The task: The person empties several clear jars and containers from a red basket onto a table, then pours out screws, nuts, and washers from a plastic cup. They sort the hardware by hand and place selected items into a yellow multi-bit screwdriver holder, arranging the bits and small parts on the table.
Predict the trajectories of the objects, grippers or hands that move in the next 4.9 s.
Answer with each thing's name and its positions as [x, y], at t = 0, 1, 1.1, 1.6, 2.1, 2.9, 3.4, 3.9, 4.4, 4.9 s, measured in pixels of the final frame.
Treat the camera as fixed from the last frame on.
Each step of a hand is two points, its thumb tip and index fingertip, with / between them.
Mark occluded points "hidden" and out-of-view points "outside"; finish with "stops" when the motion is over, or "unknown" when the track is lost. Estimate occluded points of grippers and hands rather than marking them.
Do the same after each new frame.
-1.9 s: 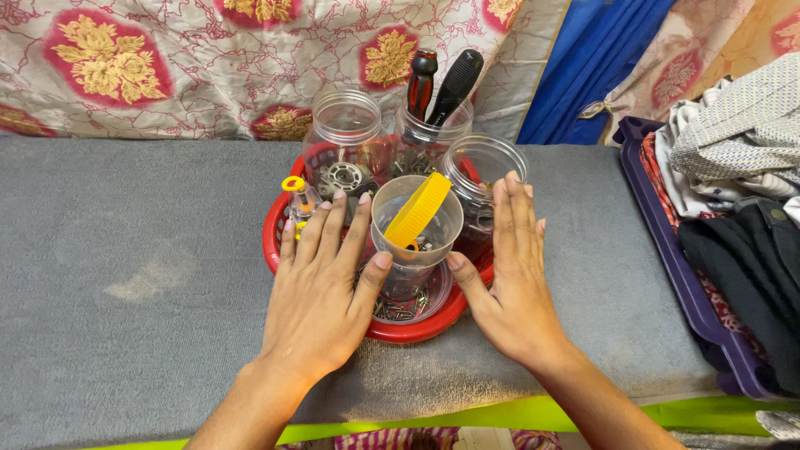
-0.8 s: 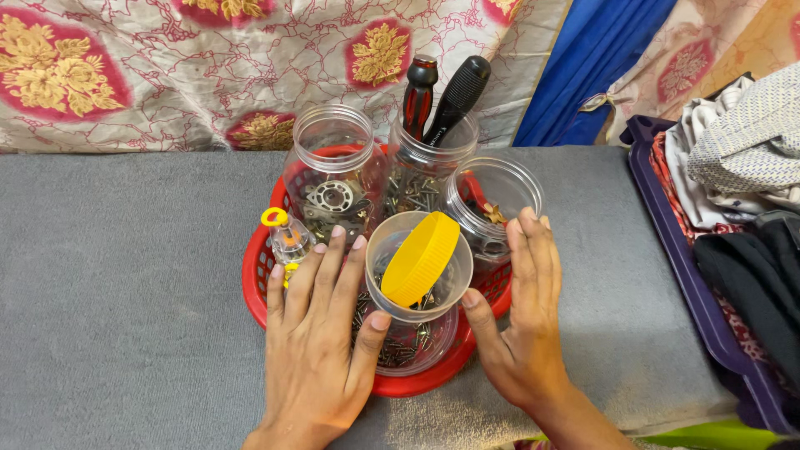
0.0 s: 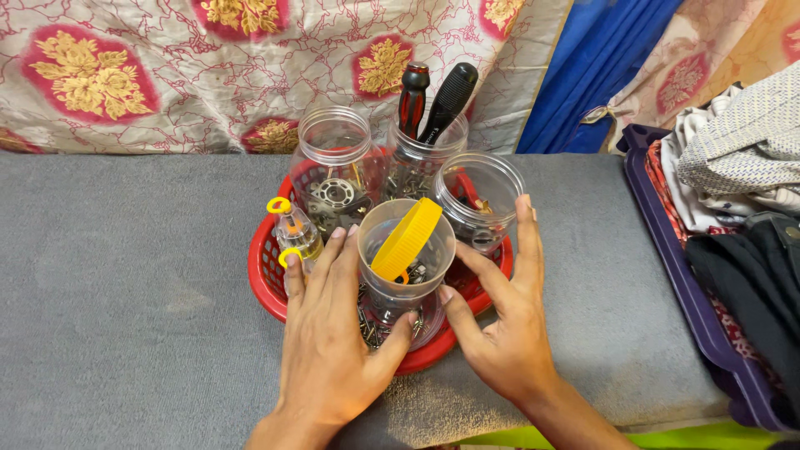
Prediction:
stacked clear and floral plastic cups: [404, 273] [411, 238] [408, 228] [247, 209] [3, 264] [5, 331] stops
yellow jar lid: [408, 239] [433, 205] [432, 188] [184, 147] outside outside stops
shallow clear tub of screws: [406, 323] [406, 323] [406, 323] [406, 323] [406, 323] [406, 323] [406, 323] [406, 323] [406, 323] [390, 293]
yellow multi-bit screwdriver holder: [291, 260] [291, 260] [291, 260] [291, 260] [291, 260] [291, 260] [291, 260] [291, 260] [291, 260] [307, 273]
left hand: [410, 317]/[349, 231] [461, 278]/[414, 208] [466, 275]/[414, 194] [269, 271]/[174, 180] outside outside [95, 336]/[14, 300] [332, 286]/[310, 242] [351, 304]/[279, 232] [323, 284]/[290, 233]
right hand: [446, 291]/[451, 243] [462, 288]/[460, 217] [467, 282]/[473, 201] [297, 289]/[292, 174] outside outside [127, 365]/[116, 283] [346, 305]/[332, 288] [427, 302]/[436, 268] [428, 302]/[431, 276]

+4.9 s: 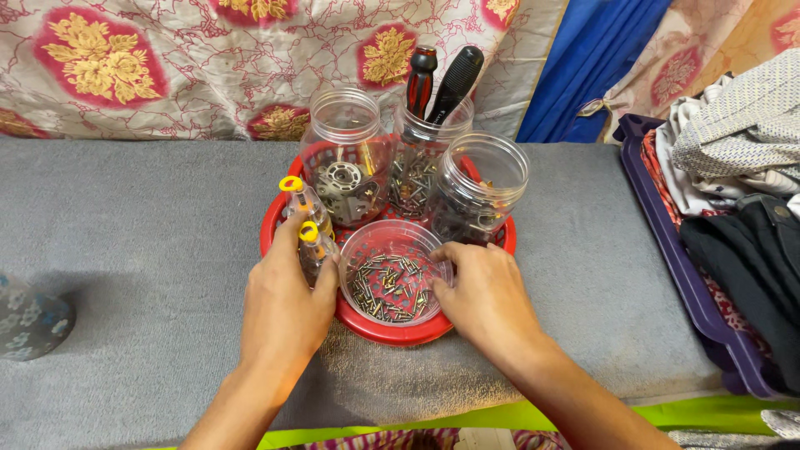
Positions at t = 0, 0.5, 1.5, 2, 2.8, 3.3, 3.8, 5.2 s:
shallow clear tub of screws: [395, 274] [401, 261] [113, 159] [120, 180] [135, 183] stops
yellow multi-bit screwdriver holder: [316, 252] [311, 234] [68, 246] [61, 245] [93, 241] stops
yellow multi-bit screwdriver holder: [304, 204] [304, 204] [304, 204] [304, 204] [304, 204] [304, 204] [304, 204] [199, 214]
left hand: [332, 261]/[301, 212] [326, 234]/[295, 201] [74, 237]/[15, 215] [74, 240]/[12, 220] [146, 328]/[71, 280] [239, 302]/[236, 275] [336, 276]/[274, 221] [227, 226]/[170, 211]
right hand: [433, 279]/[436, 255] [464, 248]/[460, 228] [177, 142]/[166, 137] [142, 174]/[161, 158] [109, 248]/[147, 199] [193, 302]/[196, 259] [388, 288]/[379, 268] [260, 319]/[247, 234]

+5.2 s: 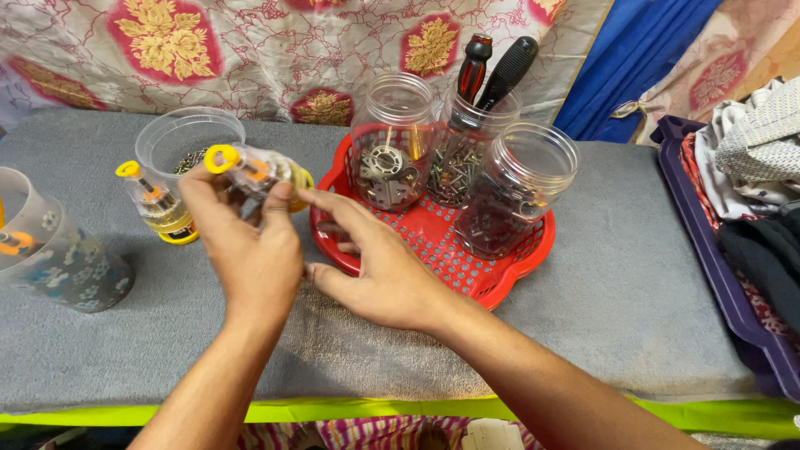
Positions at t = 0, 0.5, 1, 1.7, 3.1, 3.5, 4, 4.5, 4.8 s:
yellow multi-bit screwdriver holder: [259, 175] [175, 229] [168, 247] stops
wide clear jar of metal parts: [392, 144] [392, 144] [392, 144] [384, 117] [286, 109] [282, 115] stops
clear jar of dark hardware: [515, 190] [515, 190] [515, 190] [515, 190] [515, 190] [515, 190] [509, 190] [583, 195] [685, 213]
clear jar of screws and screwdrivers: [468, 146] [468, 146] [468, 146] [468, 146] [468, 146] [468, 146] [464, 141] [534, 147] [636, 157]
red plastic basket: [431, 225] [431, 225] [431, 225] [431, 225] [431, 225] [424, 216] [422, 220] [490, 224] [583, 230]
left hand: [284, 187]/[234, 168] [201, 230]/[149, 224] [346, 269]/[311, 224] [385, 184]/[321, 115] [348, 144]/[263, 141] [343, 182]/[343, 171] [339, 195]/[343, 176] [408, 190]/[412, 175] [500, 194]/[501, 177]
right hand: [313, 275]/[305, 193] [322, 270]/[319, 213] [383, 157]/[415, 73] [363, 137]/[407, 86] [381, 193]/[397, 161] [447, 216]/[447, 215] [552, 210]/[544, 207] [615, 221]/[619, 210] [720, 240]/[716, 229]

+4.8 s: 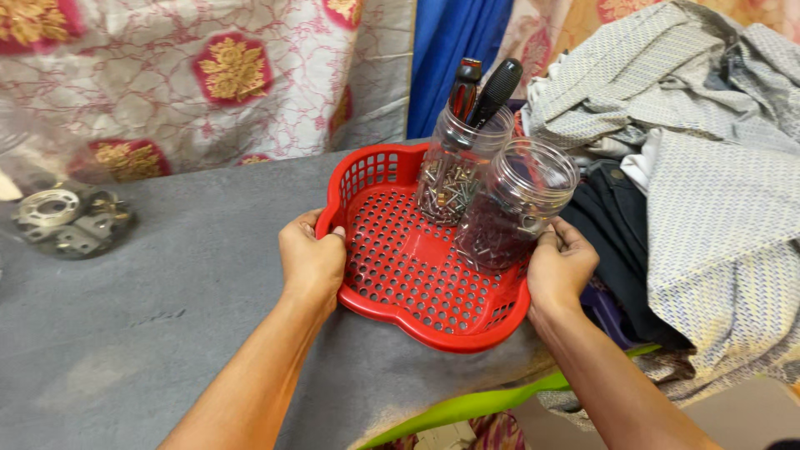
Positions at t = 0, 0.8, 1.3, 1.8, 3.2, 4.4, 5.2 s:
clear jar of dark hardware: [515, 206] [549, 194] [575, 171] [323, 136] [179, 161] stops
clear jar of screws and screwdrivers: [459, 165] [485, 158] [485, 158] [485, 158] [485, 158] [481, 165] [441, 169]
red plastic basket: [428, 247] [457, 244] stops
left hand: [342, 228]/[342, 209] [510, 219]/[501, 164] [528, 225]/[518, 137] [354, 212]/[266, 103] [236, 224]/[146, 198] [384, 223]/[391, 202] [442, 241]/[384, 143]
right hand: [546, 225]/[543, 214] [512, 221]/[626, 183] [525, 196]/[621, 148] [292, 189]/[374, 83] [330, 242]/[343, 196] [458, 164]/[504, 135] [416, 194]/[462, 127]

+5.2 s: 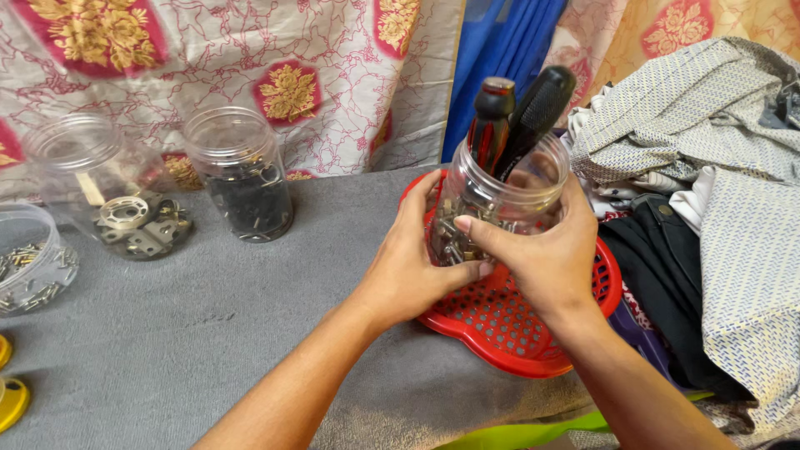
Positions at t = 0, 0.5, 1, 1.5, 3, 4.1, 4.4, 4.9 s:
clear jar of screws and screwdrivers: [494, 200] [359, 154] [342, 179] [342, 189] [335, 196] stops
left hand: [486, 268]/[435, 169] [380, 218]/[304, 140] [355, 230]/[296, 178] [347, 248]/[299, 199] [356, 296]/[346, 275] outside outside outside
right hand: [465, 221]/[514, 160] [337, 175]/[389, 104] [322, 200]/[371, 145] [342, 218]/[397, 150] [355, 307]/[368, 265] [185, 387]/[189, 356] stops

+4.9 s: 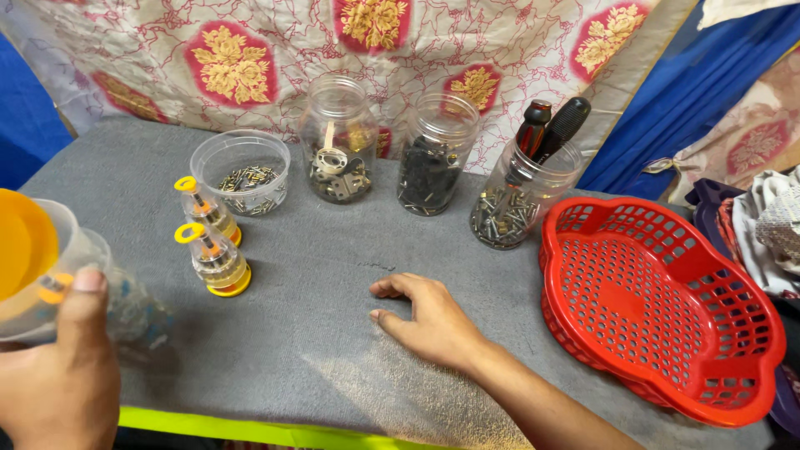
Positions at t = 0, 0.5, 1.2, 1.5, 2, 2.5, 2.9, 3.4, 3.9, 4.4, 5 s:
stacked clear and floral plastic cups: [75, 285] [378, 300] [366, 257] [355, 257] [394, 261] [419, 271] [420, 278] [422, 270] [425, 264] [446, 256] [408, 243]
yellow jar lid: [22, 243] [378, 252] [450, 215] [371, 211] [379, 218] stops
left hand: [102, 278]/[61, 264] [411, 312]/[362, 253] [400, 281]/[343, 221] [390, 285]/[336, 224] [404, 307]/[369, 228] [432, 324]/[405, 233] [425, 327]/[411, 236] [440, 317]/[378, 222] [455, 312]/[402, 233] [465, 311]/[439, 225] [435, 286]/[404, 220]
right hand: [376, 316]/[376, 291] [471, 254]/[424, 196] [468, 221]/[478, 208] [406, 206]/[404, 202] [379, 300]/[399, 208] [402, 308]/[430, 231] [406, 317]/[448, 237] [404, 304]/[444, 216] [389, 293]/[439, 201] [417, 281]/[457, 181] [395, 267]/[409, 260]

